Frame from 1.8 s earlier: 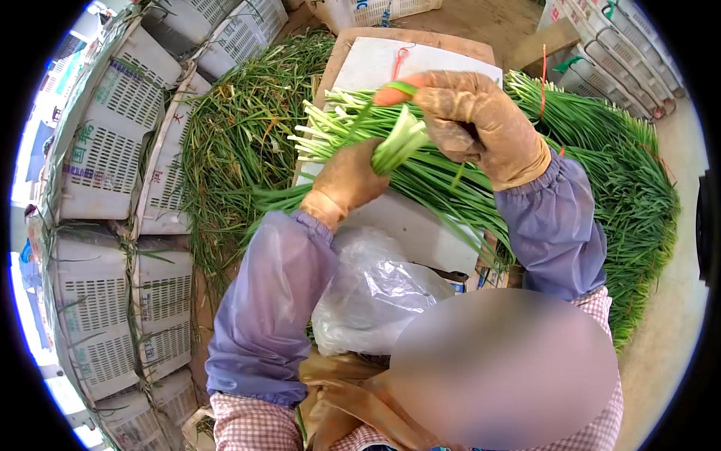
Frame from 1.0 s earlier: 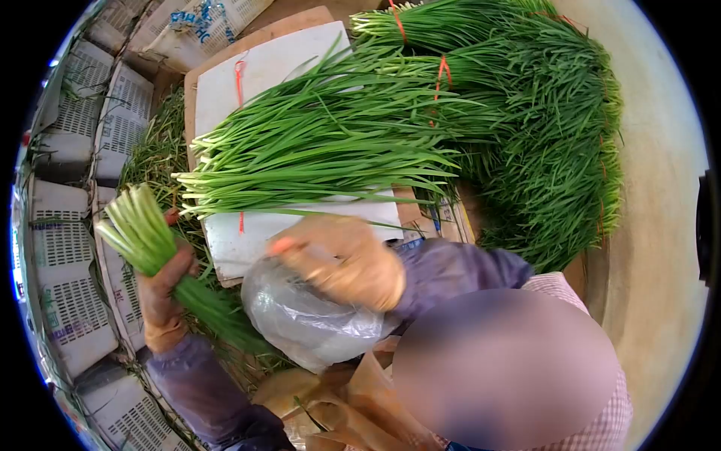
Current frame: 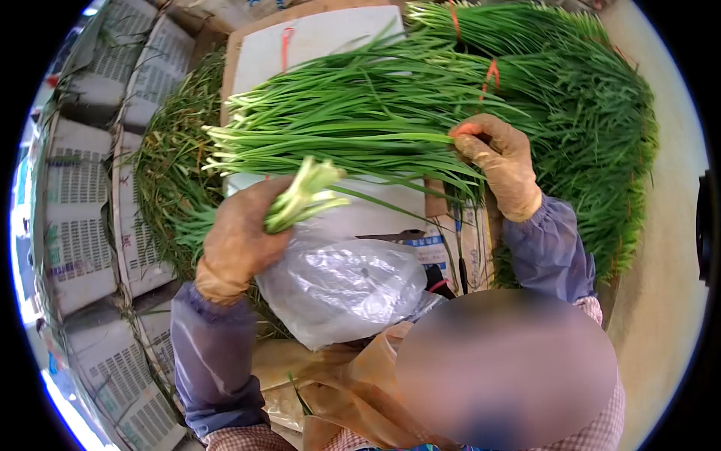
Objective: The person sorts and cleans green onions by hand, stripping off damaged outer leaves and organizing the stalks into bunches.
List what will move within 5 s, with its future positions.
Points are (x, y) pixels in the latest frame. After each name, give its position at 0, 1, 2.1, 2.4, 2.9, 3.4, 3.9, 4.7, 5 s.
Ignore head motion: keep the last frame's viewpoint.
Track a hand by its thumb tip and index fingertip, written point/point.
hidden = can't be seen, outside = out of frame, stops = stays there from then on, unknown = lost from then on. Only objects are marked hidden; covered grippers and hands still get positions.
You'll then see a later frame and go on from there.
small bunch of cleaned green onions: (270, 211) hidden (248, 45) (294, 108) hidden hidden hidden hidden hidden
large bundle of cleaned green onions: (349, 124) (349, 124) (349, 124) (349, 124) (349, 124) (349, 124) (349, 124) (349, 124) (312, 172)
red plastic tie: (285, 51) (285, 51) (285, 51) (285, 51) (272, 52) (276, 52) (274, 60) (298, 54) (304, 125)
left hand: (290, 224)/(292, 187) (290, 153)/(284, 142) (102, 224)/(108, 209) (245, 194)/(251, 198) (243, 160)/(248, 166) (233, 167)/(240, 166) (268, 188)/(269, 176) (267, 178)/(270, 170) (255, 169)/(255, 165)
right hand: (458, 140)/(456, 135) (86, 275)/(74, 242) (326, 140)/(281, 60) (318, 138)/(295, 93) (271, 226)/(259, 211) (268, 184)/(268, 182) (242, 183)/(247, 182) (285, 66)/(294, 63) (262, 141)/(266, 136)

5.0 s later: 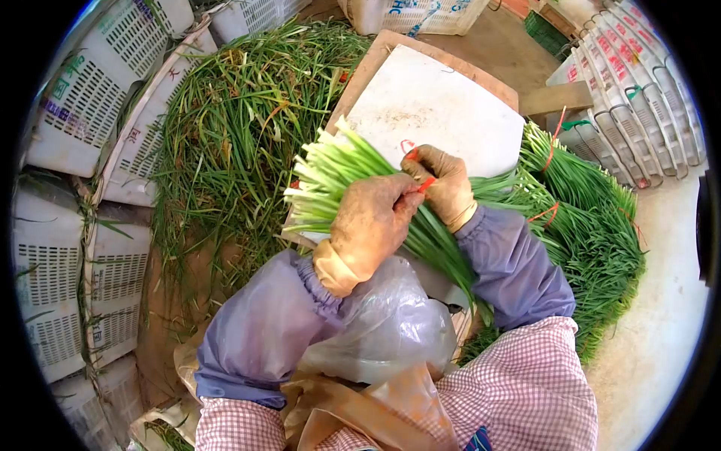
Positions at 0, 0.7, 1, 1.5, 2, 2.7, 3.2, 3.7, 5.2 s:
large bundle of cleaned green onions: (406, 214) (364, 234) stops
red plastic tie: (419, 169) hidden hidden hidden hidden hidden hidden hidden (410, 139)
bunch of untrimmed green onions: hidden hidden hidden outside outside outside outside outside (237, 423)
left hand: (419, 199)/(413, 192) (312, 311)/(313, 294) (210, 447)/(206, 434) outside outside outside outside outside (216, 418)/(230, 412)
right hand: (405, 166)/(406, 162) (425, 120)/(430, 125) (212, 182)/(214, 159) outside outside outside outside outside (207, 363)/(211, 369)

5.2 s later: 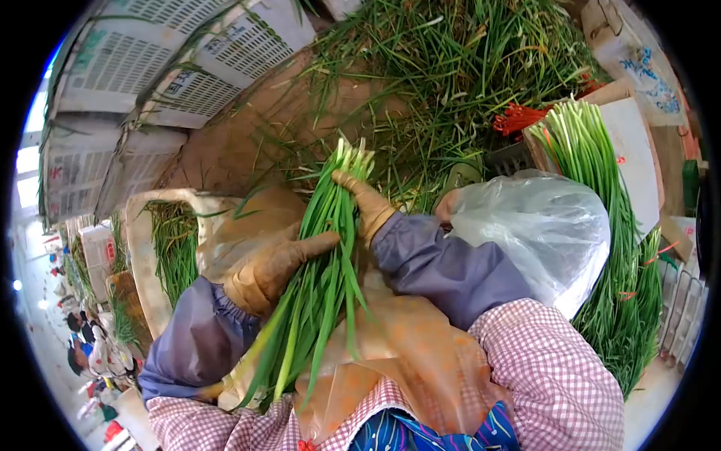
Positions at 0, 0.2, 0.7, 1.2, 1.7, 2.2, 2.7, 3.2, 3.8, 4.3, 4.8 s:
bunch of untrimmed green onions: (321, 259) (318, 251) (325, 197) (237, 236) (240, 267) (246, 265) (248, 263) (260, 255) (252, 270) (281, 262) (283, 260)
left hand: (331, 236)/(341, 240) (341, 202)/(350, 220) (336, 193)/(339, 206) (252, 333)/(247, 317) (272, 353)/(265, 323) (278, 350)/(269, 327) (275, 357)/(270, 327) (282, 349)/(279, 328) (292, 351)/(277, 323) (287, 353)/(271, 315) (285, 345)/(268, 312)
right hand: (336, 172)/(328, 183) (350, 167)/(341, 187) (330, 148)/(339, 149) (299, 183)/(285, 170) (338, 139)/(329, 134) (264, 209)/(273, 212) (381, 67)/(369, 67) (279, 192)/(278, 194) (242, 256)/(250, 235) (295, 194)/(282, 186) (273, 197)/(289, 169)

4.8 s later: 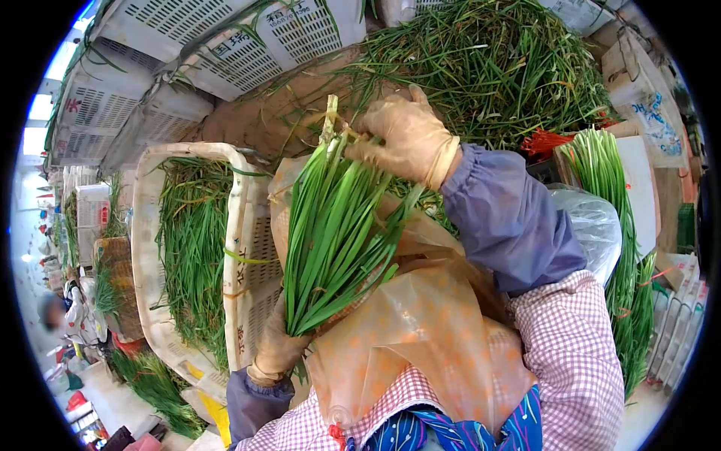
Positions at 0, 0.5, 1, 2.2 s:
left hand: (318, 324)/(303, 287) (319, 323)/(304, 282) (321, 330)/(312, 293) (316, 330)/(314, 307)
right hand: (356, 154)/(372, 134) (393, 116)/(388, 104) (379, 162)/(385, 147) (503, 72)/(509, 70)

